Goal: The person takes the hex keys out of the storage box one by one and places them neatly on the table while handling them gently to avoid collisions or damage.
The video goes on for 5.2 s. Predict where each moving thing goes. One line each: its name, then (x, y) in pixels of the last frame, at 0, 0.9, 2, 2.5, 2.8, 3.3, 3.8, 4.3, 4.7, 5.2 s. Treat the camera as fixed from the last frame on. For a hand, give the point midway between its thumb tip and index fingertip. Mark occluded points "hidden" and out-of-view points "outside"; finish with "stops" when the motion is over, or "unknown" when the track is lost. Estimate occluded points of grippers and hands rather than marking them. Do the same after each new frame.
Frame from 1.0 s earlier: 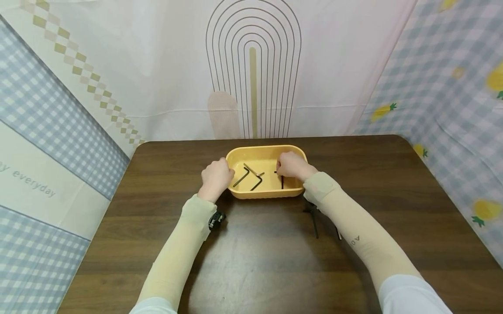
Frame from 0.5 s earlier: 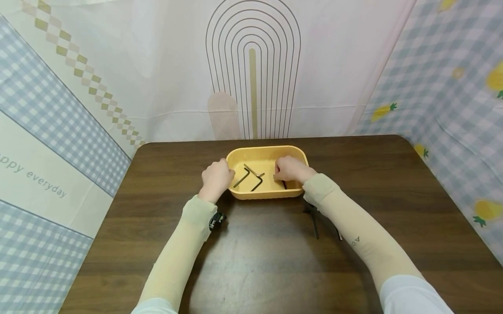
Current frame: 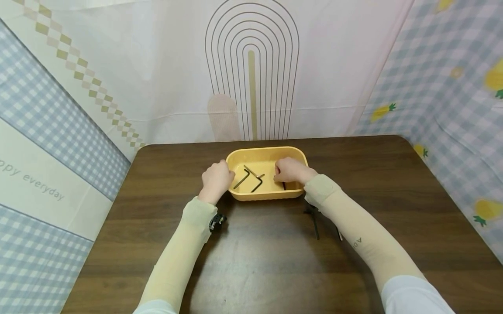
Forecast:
black hex key: (284, 181) (286, 180) (289, 175) (290, 168) (290, 173) (293, 197) (295, 216) (296, 219) (298, 221) (299, 223)
right hand: (280, 178) (282, 175) (285, 169) (289, 160) (290, 166) (292, 189) (293, 204) (293, 208) stops

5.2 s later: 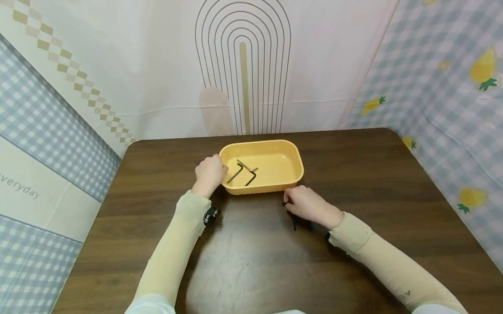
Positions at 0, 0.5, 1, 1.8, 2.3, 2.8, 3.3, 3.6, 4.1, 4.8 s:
right hand: (289, 204) (289, 204) (288, 205) (289, 205) (288, 205) (287, 200) (293, 179) (295, 177) (288, 169) (269, 166)

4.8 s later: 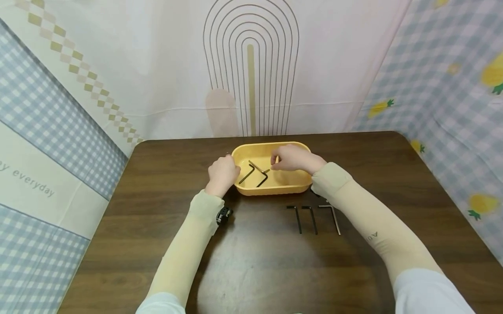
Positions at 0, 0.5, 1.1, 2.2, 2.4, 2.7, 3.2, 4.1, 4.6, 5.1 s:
black hex key: (264, 180) (264, 180) (271, 182) (287, 177) (286, 178) (286, 179) (286, 179) (278, 177) (280, 173) (281, 174)
right hand: (275, 168) (269, 177) (282, 178) (291, 174) (288, 172) (289, 174) (288, 178) (280, 171) (279, 164) (280, 166)

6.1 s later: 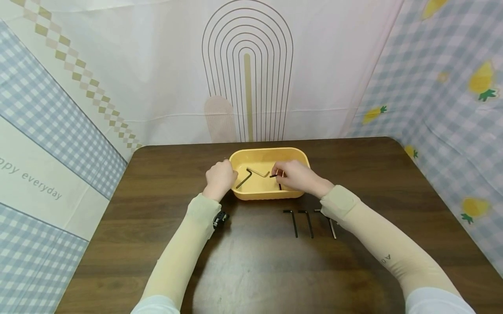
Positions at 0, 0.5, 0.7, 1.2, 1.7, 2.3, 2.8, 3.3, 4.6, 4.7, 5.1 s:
black hex key: (279, 182) (280, 164) (279, 166) (269, 195) (270, 216) (271, 218) (271, 221) stops
right hand: (277, 177) (280, 156) (279, 157) (267, 187) (267, 205) (267, 209) (267, 210) (269, 210) stops

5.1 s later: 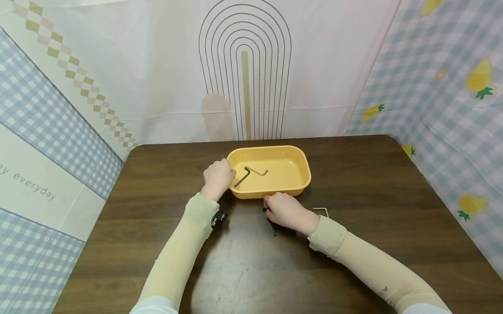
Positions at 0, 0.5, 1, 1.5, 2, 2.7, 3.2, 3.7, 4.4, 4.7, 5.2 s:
right hand: (270, 209) (270, 209) (267, 210) (263, 196) (270, 177) (268, 173) (267, 175) (268, 178) (268, 183) stops

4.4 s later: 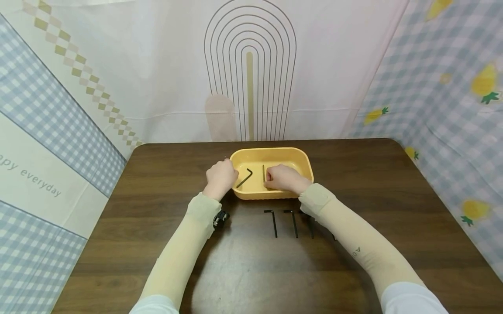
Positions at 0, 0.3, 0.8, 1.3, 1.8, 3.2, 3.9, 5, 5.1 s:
silver hex key: (263, 175) (264, 175) (265, 174) (264, 176) (265, 175) (274, 170) stops
right hand: (270, 184) (268, 183) (268, 183) (269, 184) (269, 181) (275, 176) (279, 176) stops

